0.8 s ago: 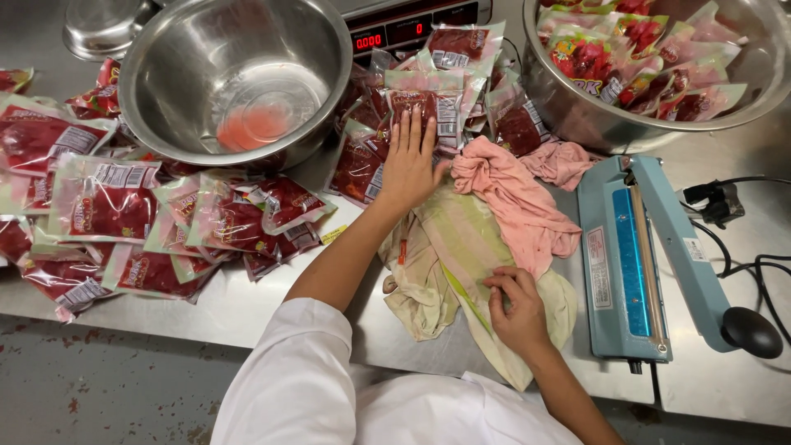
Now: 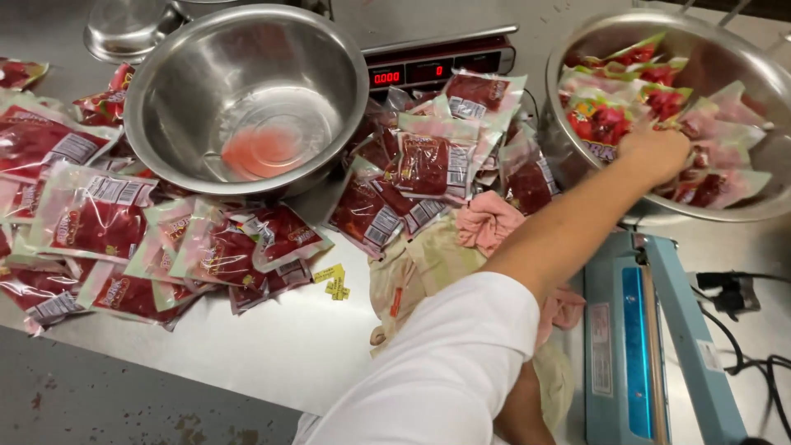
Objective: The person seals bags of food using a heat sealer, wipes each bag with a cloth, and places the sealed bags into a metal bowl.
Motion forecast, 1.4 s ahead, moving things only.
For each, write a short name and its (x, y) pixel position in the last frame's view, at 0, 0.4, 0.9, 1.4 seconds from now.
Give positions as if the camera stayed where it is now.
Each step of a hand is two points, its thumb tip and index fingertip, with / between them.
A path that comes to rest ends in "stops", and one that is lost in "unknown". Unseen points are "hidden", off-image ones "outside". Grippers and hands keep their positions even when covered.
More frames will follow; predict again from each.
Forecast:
left hand: (672, 156)/(673, 164) (676, 146)/(682, 148) (743, 185)/(716, 173) (730, 175)/(711, 175)
right hand: (486, 364)/(488, 357) (470, 376)/(483, 364) (483, 360)/(484, 333) (487, 359)/(484, 341)

